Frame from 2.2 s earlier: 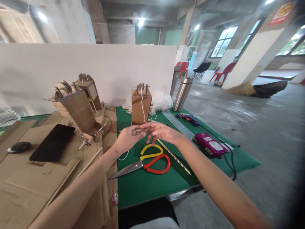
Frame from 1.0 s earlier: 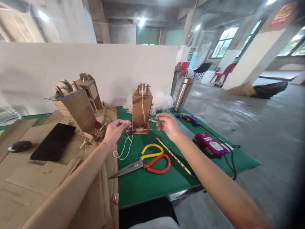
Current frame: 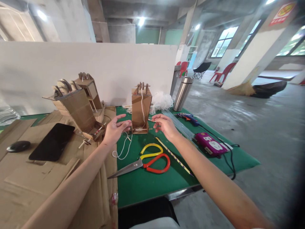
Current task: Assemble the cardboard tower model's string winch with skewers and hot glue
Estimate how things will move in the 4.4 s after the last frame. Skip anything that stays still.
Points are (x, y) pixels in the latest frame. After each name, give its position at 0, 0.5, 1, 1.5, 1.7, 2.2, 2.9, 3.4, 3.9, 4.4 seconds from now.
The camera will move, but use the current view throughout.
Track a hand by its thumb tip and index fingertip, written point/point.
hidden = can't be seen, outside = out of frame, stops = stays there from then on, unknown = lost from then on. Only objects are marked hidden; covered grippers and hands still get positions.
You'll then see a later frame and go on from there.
left hand: (129, 122)/(126, 116) (142, 134)/(137, 116) (140, 134)/(136, 119) (126, 123)/(126, 118) (117, 119)/(121, 116) (117, 119)/(122, 116) (132, 125)/(139, 120) (131, 124)/(139, 120) (126, 125)/(128, 120) (138, 135)/(137, 121)
right hand: (155, 120)/(154, 119) (141, 131)/(137, 128) (145, 124)/(146, 126) (147, 123)/(148, 125) (146, 123)/(145, 125) (146, 127)/(147, 130) (145, 126)/(143, 128) (141, 131)/(141, 132) (147, 126)/(147, 131) (144, 127)/(143, 132)

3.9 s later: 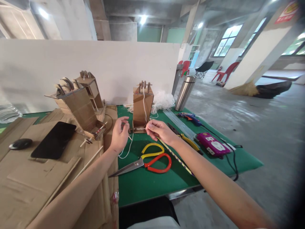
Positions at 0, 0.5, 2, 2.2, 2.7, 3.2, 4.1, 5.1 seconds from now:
left hand: (128, 124)/(129, 119) (139, 134)/(138, 120) (125, 123)/(126, 125) (128, 131)/(127, 125) (129, 132)/(129, 125) stops
right hand: (148, 125)/(149, 131) (145, 126)/(144, 132) (152, 119)/(150, 125) (152, 126)/(151, 125) (151, 129)/(150, 129) stops

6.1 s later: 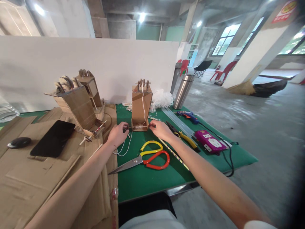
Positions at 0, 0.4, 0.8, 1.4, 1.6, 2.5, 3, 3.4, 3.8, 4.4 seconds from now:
left hand: (128, 130)/(128, 126) (128, 130)/(128, 126) (128, 130)/(129, 126) (124, 131)/(127, 124) (122, 128)/(124, 120) (135, 138)/(140, 123) (136, 138)/(139, 123) (132, 126)/(132, 120) (119, 119)/(116, 114) (123, 126)/(124, 121)
right hand: (150, 127)/(149, 128) (150, 127)/(149, 128) (150, 127)/(149, 128) (151, 128)/(149, 126) (153, 127)/(150, 124) (143, 126)/(143, 128) (158, 113)/(159, 116) (167, 111)/(167, 113) stops

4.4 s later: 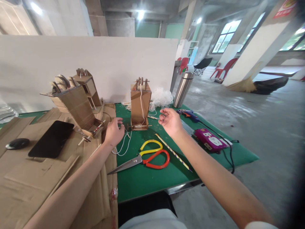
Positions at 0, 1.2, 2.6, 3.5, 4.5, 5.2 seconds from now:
left hand: (122, 126)/(123, 121) (113, 116)/(122, 116) (121, 125)/(123, 122) (127, 129)/(126, 129) stops
right hand: (165, 110)/(166, 111) (160, 111)/(159, 113) (164, 107)/(166, 109) (151, 127)/(149, 125) (151, 126)/(150, 125) (151, 126)/(150, 128)

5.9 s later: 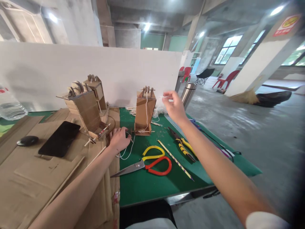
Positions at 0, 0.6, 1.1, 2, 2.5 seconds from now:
right hand: (162, 100)/(162, 96) (147, 89)/(147, 89) stops

